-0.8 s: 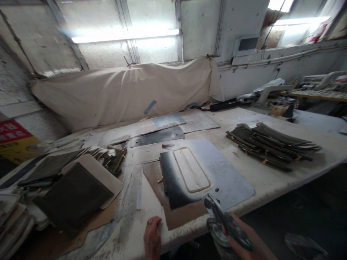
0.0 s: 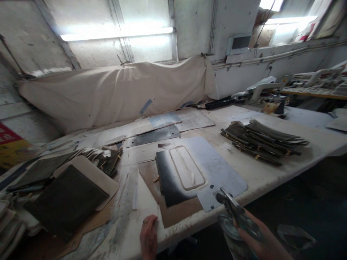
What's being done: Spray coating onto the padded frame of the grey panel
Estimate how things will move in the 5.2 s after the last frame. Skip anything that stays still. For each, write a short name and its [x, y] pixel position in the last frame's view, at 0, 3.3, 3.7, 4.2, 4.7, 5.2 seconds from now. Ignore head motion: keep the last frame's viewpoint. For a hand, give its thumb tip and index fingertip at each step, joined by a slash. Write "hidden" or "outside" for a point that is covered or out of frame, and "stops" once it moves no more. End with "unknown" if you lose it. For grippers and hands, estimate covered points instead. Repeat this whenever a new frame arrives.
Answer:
metal spray gun with paint cup: [233, 216] [198, 175] [204, 182] [212, 193] [221, 204] [212, 208]
right hand: [236, 228]/[230, 222] [194, 169]/[194, 170] unknown

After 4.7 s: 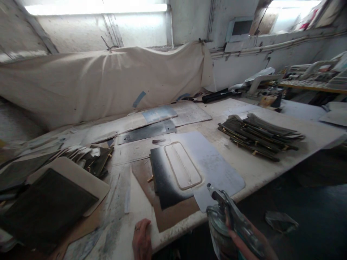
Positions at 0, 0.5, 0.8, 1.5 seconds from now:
metal spray gun with paint cup: [224, 217] [213, 221] [214, 222] [217, 229]
right hand: [229, 234]/[224, 219] [215, 231]/[209, 215] [216, 233]/[211, 216] [219, 242]/[211, 226]

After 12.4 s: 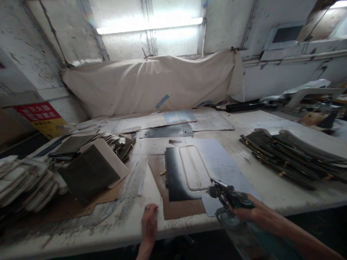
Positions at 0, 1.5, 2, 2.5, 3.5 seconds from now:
metal spray gun with paint cup: [230, 206] [120, 175] [125, 174] [129, 173] [129, 173]
right hand: [234, 211]/[234, 211] [104, 176]/[105, 166] unknown

